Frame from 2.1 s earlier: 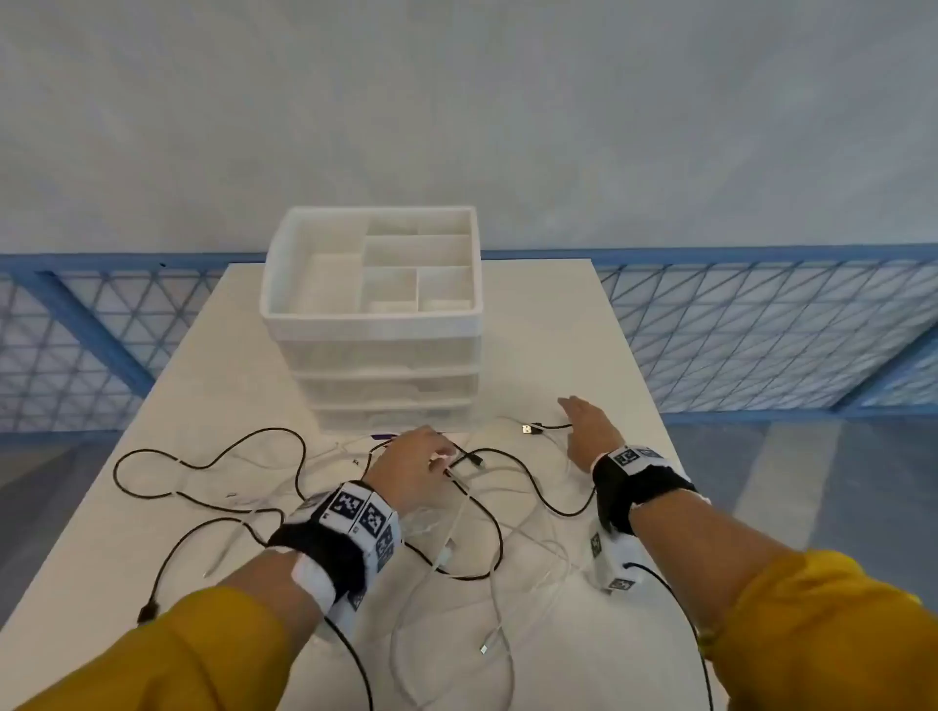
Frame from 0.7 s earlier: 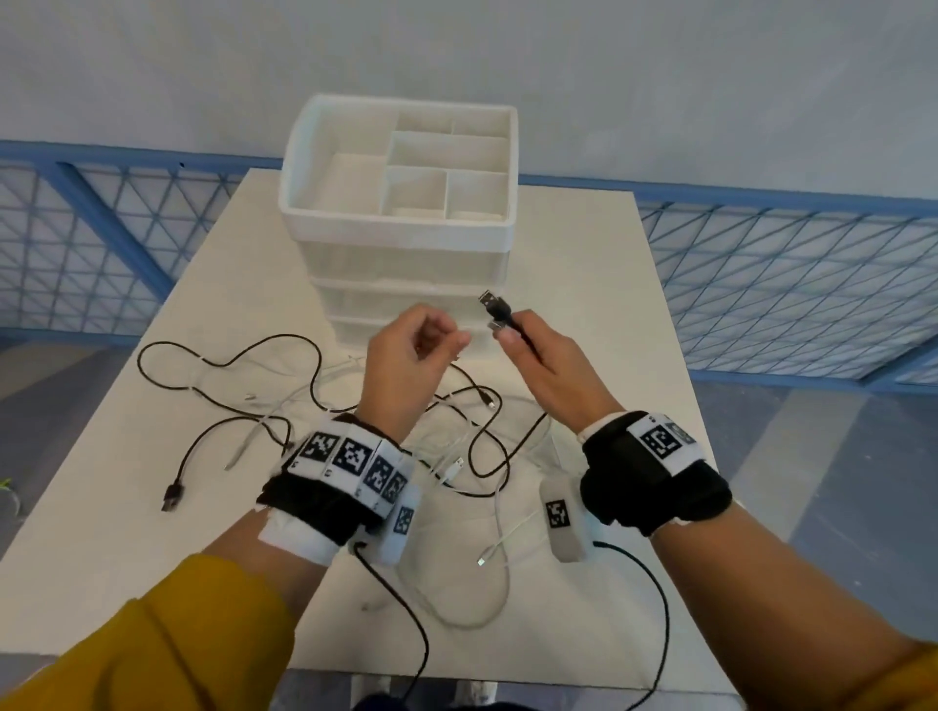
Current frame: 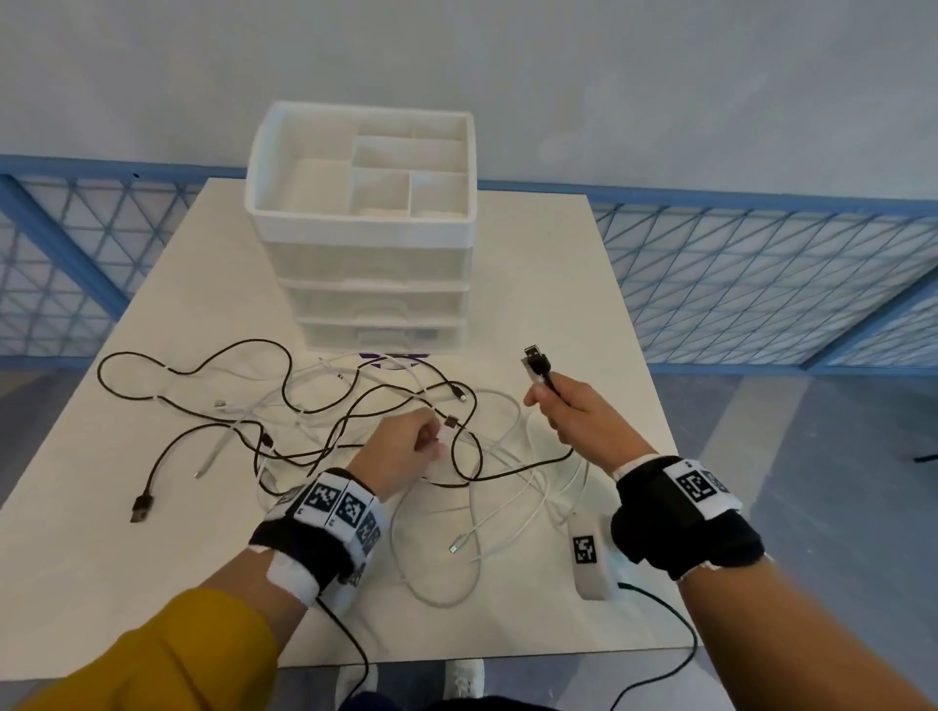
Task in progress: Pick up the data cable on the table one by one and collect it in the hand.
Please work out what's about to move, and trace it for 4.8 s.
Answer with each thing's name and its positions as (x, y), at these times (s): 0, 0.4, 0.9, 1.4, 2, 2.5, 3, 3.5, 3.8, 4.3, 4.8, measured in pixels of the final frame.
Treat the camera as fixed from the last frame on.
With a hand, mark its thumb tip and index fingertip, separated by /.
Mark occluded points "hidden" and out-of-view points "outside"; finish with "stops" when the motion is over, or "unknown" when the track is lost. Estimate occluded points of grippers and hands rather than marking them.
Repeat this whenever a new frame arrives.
bunch of black and white USB cables: (447, 425) (429, 436) (377, 435) (391, 427) (389, 421) (342, 419) (327, 422) (292, 420) (312, 420) (315, 419) (299, 402)
left hand: (442, 438)/(438, 439) (449, 403)/(433, 397) (412, 567)/(443, 563) (432, 532)/(423, 533) (371, 457)/(374, 464) (228, 450)/(239, 440) (272, 435)/(245, 436) (196, 380)/(202, 387) (237, 403)/(232, 410) (233, 405)/(235, 394) (245, 335)/(252, 327)
right hand: (536, 385)/(526, 407) (451, 398)/(442, 411) (477, 353)/(463, 368) (510, 342)/(497, 354) (492, 374)/(494, 384) (448, 367)/(443, 390) (423, 370)/(420, 395) (383, 384)/(381, 407) (373, 385)/(384, 409) (360, 383)/(365, 405) (360, 362)/(347, 374)

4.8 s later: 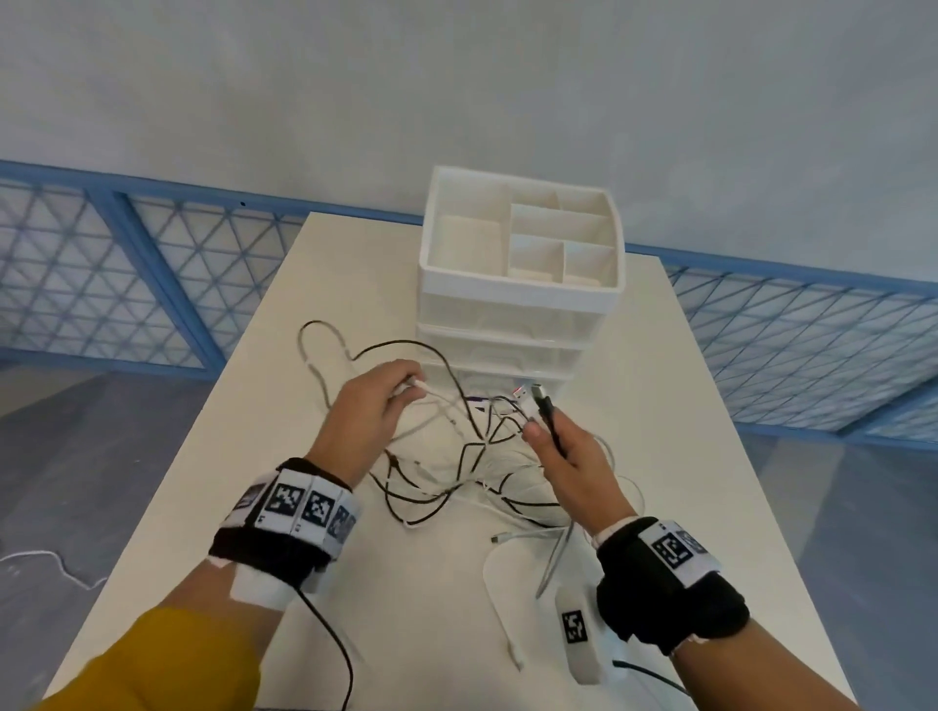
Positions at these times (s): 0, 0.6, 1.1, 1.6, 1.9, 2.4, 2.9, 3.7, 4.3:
bunch of black and white USB cables: (469, 454) (477, 446) (470, 445) (470, 451) (478, 451) (525, 442) (525, 444) (503, 458) (502, 449)
left hand: (422, 386)/(425, 379) (473, 366)/(475, 358) (462, 365)/(463, 367) (448, 351)/(446, 361) (475, 399)/(456, 408) (466, 300)/(490, 320) (525, 335)/(528, 304) (401, 530)/(396, 528) (366, 582)/(381, 590)
right hand: (527, 421)/(520, 433) (510, 363)/(507, 364) (481, 388)/(478, 366) (495, 381)/(499, 373) (501, 383)/(506, 384) (559, 335)/(546, 354) (527, 335)/(501, 324) (553, 338)/(542, 349) (550, 363)/(536, 371)

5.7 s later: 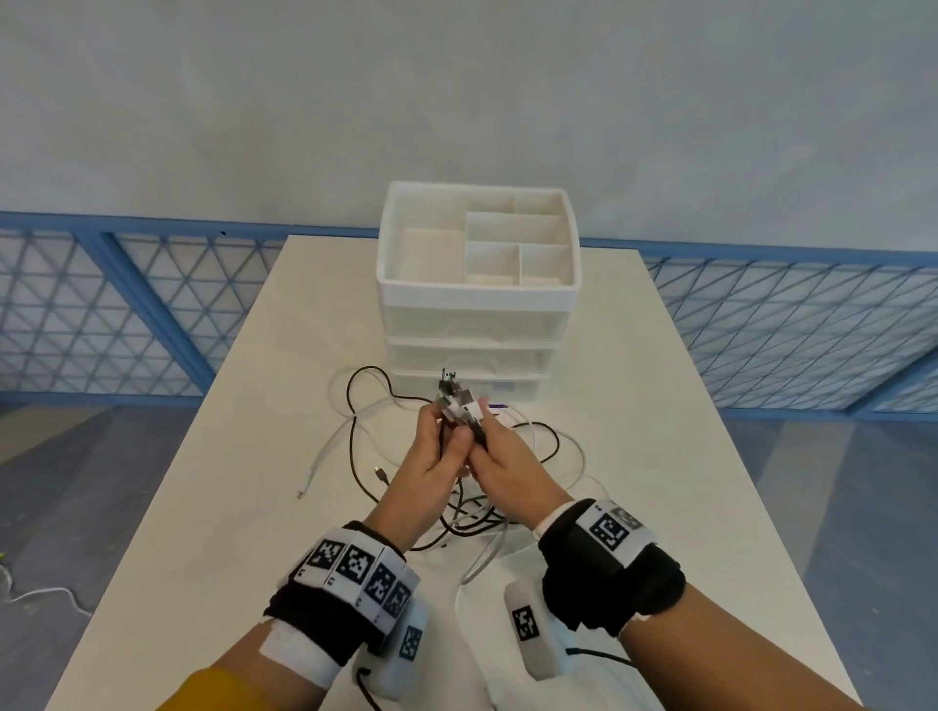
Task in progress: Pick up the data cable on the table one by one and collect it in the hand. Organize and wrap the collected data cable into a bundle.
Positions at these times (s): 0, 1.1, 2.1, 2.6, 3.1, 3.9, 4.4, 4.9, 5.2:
bunch of black and white USB cables: (460, 440) (431, 472) (439, 458) (475, 423) (484, 430) (587, 397) (557, 426) (559, 381) (581, 368)
left hand: (469, 426)/(475, 407) (400, 357)/(385, 396) (429, 355)/(419, 407) (478, 346)/(510, 357) (501, 350)/(470, 304) (558, 444)/(553, 451) (574, 390)/(592, 384) (498, 354)/(461, 373) (446, 363)/(450, 408)
right hand: (463, 430)/(441, 405) (536, 585)/(507, 579) (505, 440)/(503, 449) (480, 367)/(469, 387) (492, 345)/(487, 407) (635, 237)/(632, 271) (543, 418)/(593, 431) (673, 317)/(691, 366) (698, 277)/(691, 307)

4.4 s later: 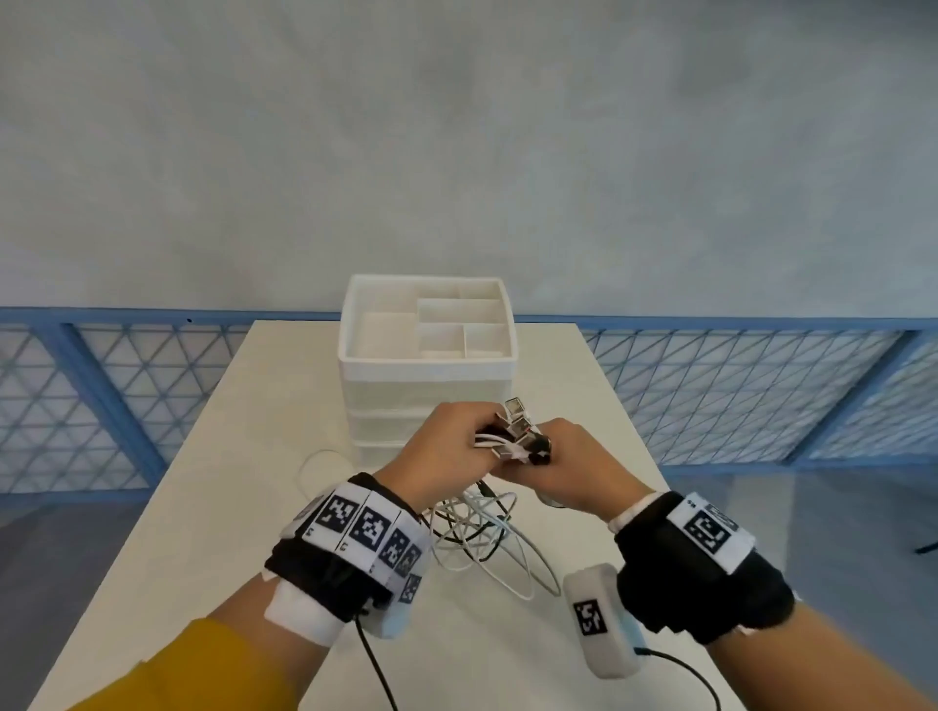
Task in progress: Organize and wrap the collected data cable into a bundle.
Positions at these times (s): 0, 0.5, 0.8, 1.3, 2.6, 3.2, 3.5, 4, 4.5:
bunch of black and white USB cables: (495, 476) (494, 436) (514, 425) (512, 417) (489, 409) (485, 415) (520, 401) (523, 395) (540, 363)
left hand: (509, 444)/(523, 438) (443, 417)/(412, 435) (401, 429)/(405, 470) (484, 375)/(483, 351) (317, 436)/(332, 456) (242, 353)/(240, 366) (248, 445)/(231, 474) (440, 424)/(446, 400) (357, 482)/(364, 510)
right hand: (483, 470)/(522, 476) (579, 379)/(597, 417) (590, 347)/(588, 370) (531, 368)/(538, 386) (580, 318)/(577, 340) (575, 335)/(571, 352) (598, 311)/(595, 331) (559, 285)/(553, 309) (635, 252)/(622, 272)

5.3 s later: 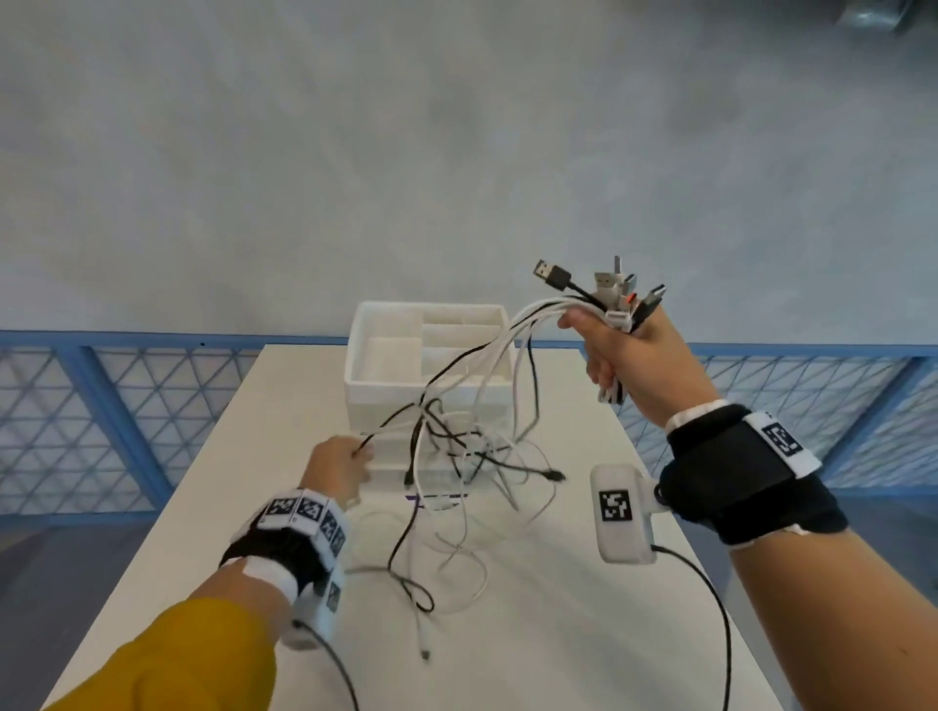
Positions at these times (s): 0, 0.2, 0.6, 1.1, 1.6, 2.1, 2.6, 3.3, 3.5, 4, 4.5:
bunch of black and white USB cables: (498, 388) (523, 376) (531, 383) (508, 392) (477, 394) (482, 415) (501, 415) (534, 394) (550, 391) (550, 395) (537, 412)
left hand: (366, 448)/(369, 469) (321, 524)/(318, 549) (383, 490)/(363, 479) (523, 362)/(519, 344) (484, 360)/(494, 381) (502, 328)/(496, 383) (503, 321)/(512, 352) (482, 424)/(481, 423) (488, 425)/(494, 428) (442, 413)/(446, 428) (414, 354)/(430, 356)
right hand: (572, 304)/(565, 324) (596, 278)/(586, 295) (568, 281)/(558, 299) (549, 332)/(541, 347) (548, 340)/(544, 363) (513, 345)/(508, 349) (474, 399)/(491, 414) (551, 347)/(553, 363) (532, 372)/(544, 368) (548, 368)/(553, 372) (532, 408)/(552, 411)

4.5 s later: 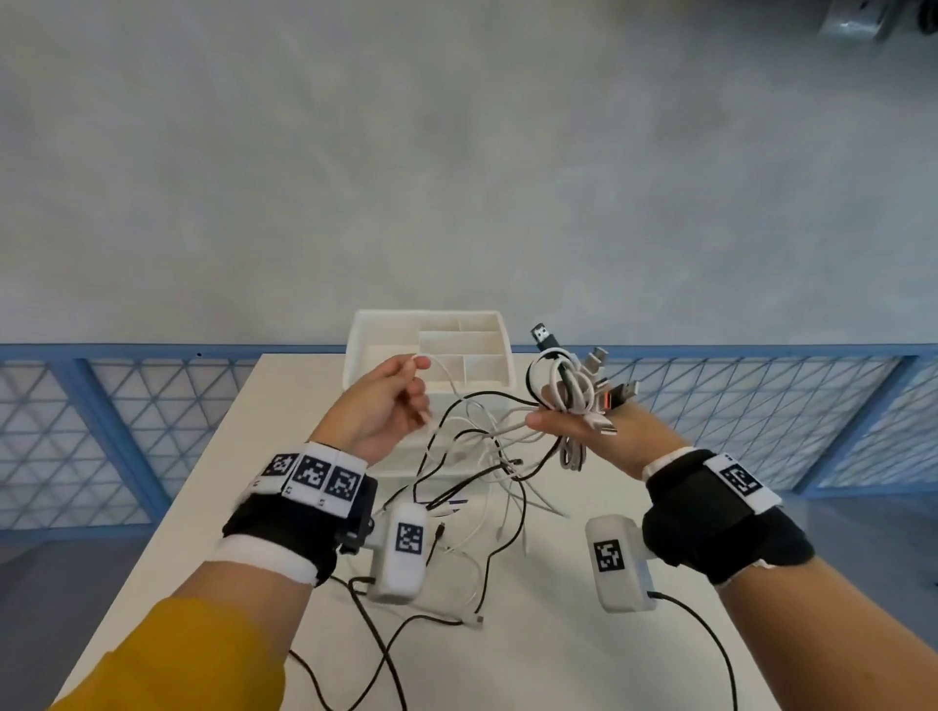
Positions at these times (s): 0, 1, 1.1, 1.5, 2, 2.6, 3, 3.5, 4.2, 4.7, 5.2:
bunch of black and white USB cables: (535, 418) (570, 408) (569, 409) (557, 404) (567, 394) (591, 388) (579, 378) (587, 392) (570, 369) (588, 377) (575, 391)
left hand: (412, 362)/(428, 364) (458, 405)/(450, 428) (413, 390)/(398, 431) (436, 464)/(425, 501) (407, 423)/(419, 448) (398, 511)/(398, 531) (530, 478)/(522, 446) (346, 403)/(365, 411) (530, 420)/(527, 378) (443, 488)/(447, 473) (564, 476)/(542, 512)
right hand: (530, 414)/(550, 416) (587, 391)/(629, 393) (586, 385)/(625, 394) (554, 384)/(575, 394) (562, 359)/(577, 361) (582, 339)/(603, 346) (547, 344)/(561, 354) (586, 360)/(610, 367) (541, 328)/(563, 348) (595, 274)/(613, 332) (535, 325)/(576, 370)

